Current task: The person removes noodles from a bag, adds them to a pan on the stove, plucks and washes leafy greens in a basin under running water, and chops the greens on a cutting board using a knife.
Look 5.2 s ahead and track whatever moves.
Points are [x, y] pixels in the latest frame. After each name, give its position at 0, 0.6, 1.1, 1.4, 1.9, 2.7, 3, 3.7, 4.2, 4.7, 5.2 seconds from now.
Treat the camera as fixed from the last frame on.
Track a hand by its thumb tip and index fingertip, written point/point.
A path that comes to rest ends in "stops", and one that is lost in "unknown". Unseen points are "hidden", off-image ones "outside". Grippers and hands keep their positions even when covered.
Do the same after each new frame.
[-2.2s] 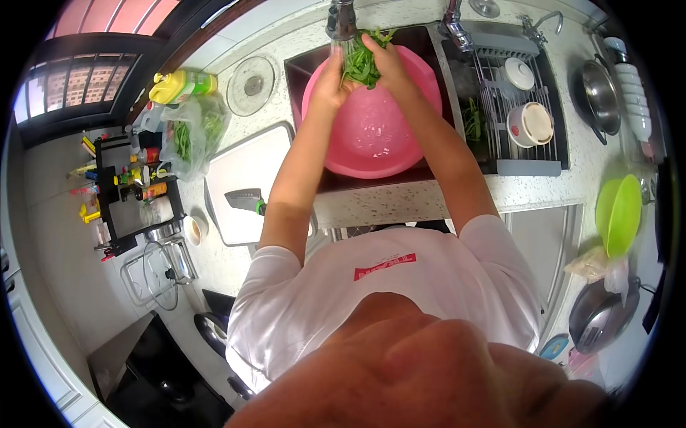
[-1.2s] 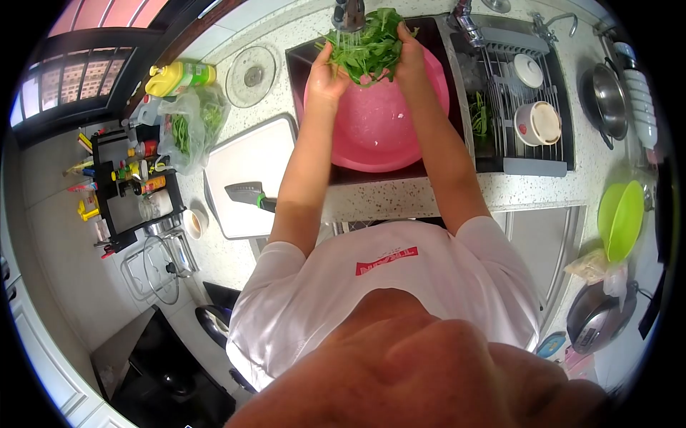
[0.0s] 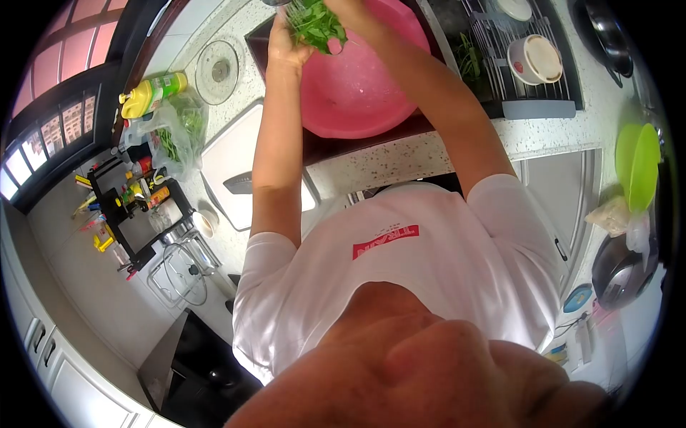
bunch of leafy greens: [316, 24] [291, 23] [313, 31] [309, 24] [322, 13] [316, 33] [312, 30] [317, 26] [306, 19] [323, 49] [293, 82]
left hand: [282, 7]/[305, 2] [260, 15]/[295, 1] [294, 13]/[308, 4] [285, 14]/[294, 3] outside [260, 32]/[274, 16] [263, 24]/[279, 12] [318, 15]/[307, 5] [300, 17]/[293, 6] [320, 43]/[316, 33] [275, 74]/[295, 68]
right hand: outside [287, 23]/[298, 16] [278, 24]/outside outside outside [344, 7]/[331, 8] [330, 3]/[323, 2] outside/[308, 9] outside [358, 30]/[341, 25] [278, 86]/[288, 84]

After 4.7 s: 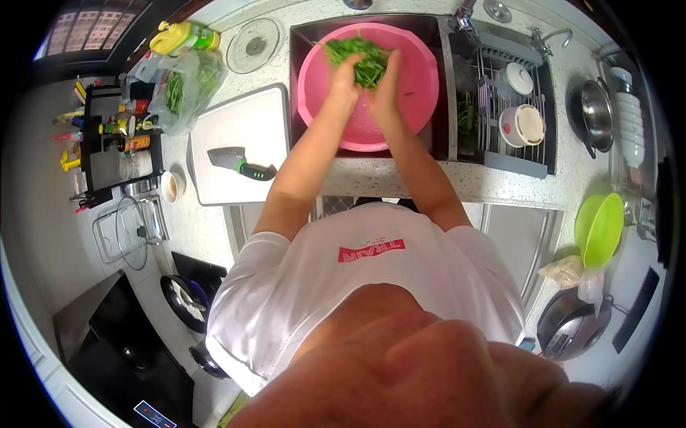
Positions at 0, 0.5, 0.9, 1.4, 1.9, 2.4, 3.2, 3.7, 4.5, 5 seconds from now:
bunch of leafy greens: [361, 59] [329, 74] [346, 91] [299, 116] [196, 157] [215, 163] [220, 161] [221, 161] [218, 162] [224, 162]
knife with green and black handle: [240, 164] [240, 164] [240, 164] [240, 164] [235, 161] [230, 164] [225, 149] [227, 154] [228, 166] [241, 174]
left hand: [362, 53]/[361, 45] [312, 63]/[331, 65] [346, 82]/[354, 81] [283, 108]/[293, 98] [178, 165]/[184, 161] [223, 175]/[208, 167] [219, 173]/[216, 166] [224, 174]/[216, 169] [233, 185]/[223, 180] [241, 188]/[232, 187]
right hand: [396, 54]/[384, 46] [315, 71]/[323, 73] [337, 84]/[346, 90] [279, 109]/[286, 99] [244, 173]/[237, 158] [236, 173]/[231, 162] [228, 156]/[226, 146] [229, 162]/[230, 152] [236, 172]/[235, 164] [246, 178]/[244, 170]

